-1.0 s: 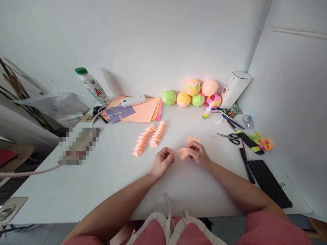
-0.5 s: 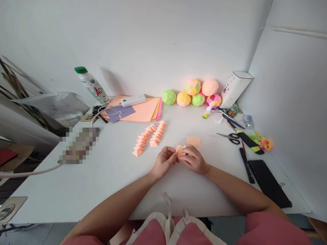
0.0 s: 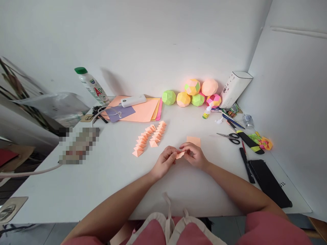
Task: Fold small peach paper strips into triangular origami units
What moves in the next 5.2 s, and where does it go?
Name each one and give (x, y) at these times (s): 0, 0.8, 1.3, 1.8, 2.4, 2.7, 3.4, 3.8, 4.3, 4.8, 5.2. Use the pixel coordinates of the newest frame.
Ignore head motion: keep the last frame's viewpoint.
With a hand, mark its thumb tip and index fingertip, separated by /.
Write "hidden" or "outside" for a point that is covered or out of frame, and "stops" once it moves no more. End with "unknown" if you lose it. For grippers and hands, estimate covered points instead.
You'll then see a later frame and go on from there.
left hand: (186, 151)/(191, 153) (191, 156)/(186, 157) (188, 153)/(184, 152) (190, 156)/(191, 147) (189, 154)/(190, 147) (189, 154)/(191, 151) (189, 155)/(191, 157) stops

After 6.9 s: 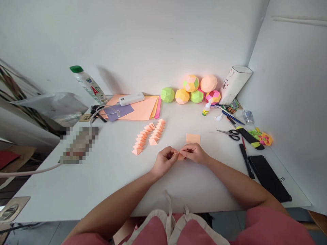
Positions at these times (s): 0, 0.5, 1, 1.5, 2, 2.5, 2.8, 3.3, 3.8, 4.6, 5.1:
left hand: (189, 152)/(187, 155) (188, 152)/(187, 153) (187, 153)/(184, 156) (183, 146)/(186, 150) (189, 153)/(189, 146) (189, 154)/(194, 147) (189, 153)/(192, 145) (190, 153)/(192, 151) (190, 153)/(193, 154) (190, 153)/(191, 157) (191, 153)/(192, 153)
right hand: (192, 152)/(190, 153) (193, 151)/(193, 153) (195, 149)/(196, 150) (192, 149)/(196, 152) (192, 148)/(198, 154) (191, 152)/(197, 154) (192, 152)/(194, 153) stops

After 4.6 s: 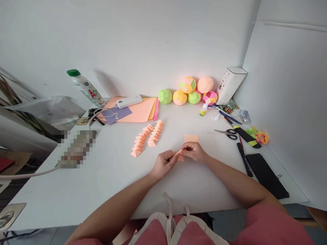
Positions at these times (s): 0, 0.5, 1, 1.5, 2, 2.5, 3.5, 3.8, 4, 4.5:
left hand: (189, 154)/(190, 158) (189, 154)/(190, 154) (189, 152)/(188, 152) (188, 150)/(186, 154) (188, 150)/(186, 152) (188, 151)/(186, 152) (185, 151)/(183, 153) (184, 150)/(183, 151) (187, 152)/(185, 154) (187, 154)/(185, 156)

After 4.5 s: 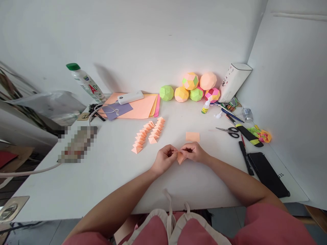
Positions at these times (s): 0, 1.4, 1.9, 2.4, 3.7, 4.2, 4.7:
small folded peach paper strip: (180, 157) (179, 151) (178, 149) (179, 153) stops
left hand: (188, 151)/(186, 153) (182, 144)/(182, 148) (184, 144)/(183, 140) (187, 148)/(186, 145) stops
right hand: (193, 151)/(192, 154) (194, 145)/(194, 145) (194, 144)/(190, 145) stops

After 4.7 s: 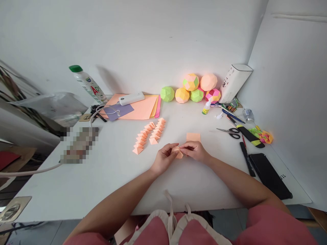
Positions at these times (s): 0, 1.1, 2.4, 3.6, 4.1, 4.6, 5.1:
left hand: (188, 150)/(188, 144) (189, 150)/(189, 147) (191, 151)/(187, 155) (188, 148)/(184, 148) (187, 147)/(185, 146) (188, 148)/(185, 148) (189, 148)/(185, 149)
right hand: (192, 149)/(190, 148) (191, 151)/(189, 151) (192, 152)/(195, 156) (193, 148)/(194, 150) (192, 148)/(194, 150) (193, 147)/(192, 145) (191, 152)/(190, 150)

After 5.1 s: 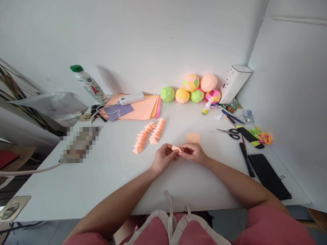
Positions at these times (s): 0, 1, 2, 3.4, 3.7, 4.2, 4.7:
left hand: (189, 148)/(185, 149) (184, 143)/(188, 150) (190, 151)/(193, 153) (190, 149)/(187, 154) (190, 150)/(186, 155) (191, 150)/(187, 156) (190, 149)/(184, 155)
right hand: (191, 152)/(190, 151) (195, 151)/(190, 152) (190, 151)/(193, 152) (192, 150)/(197, 153) (192, 153)/(194, 155) (194, 154)/(197, 155) (194, 152)/(198, 153)

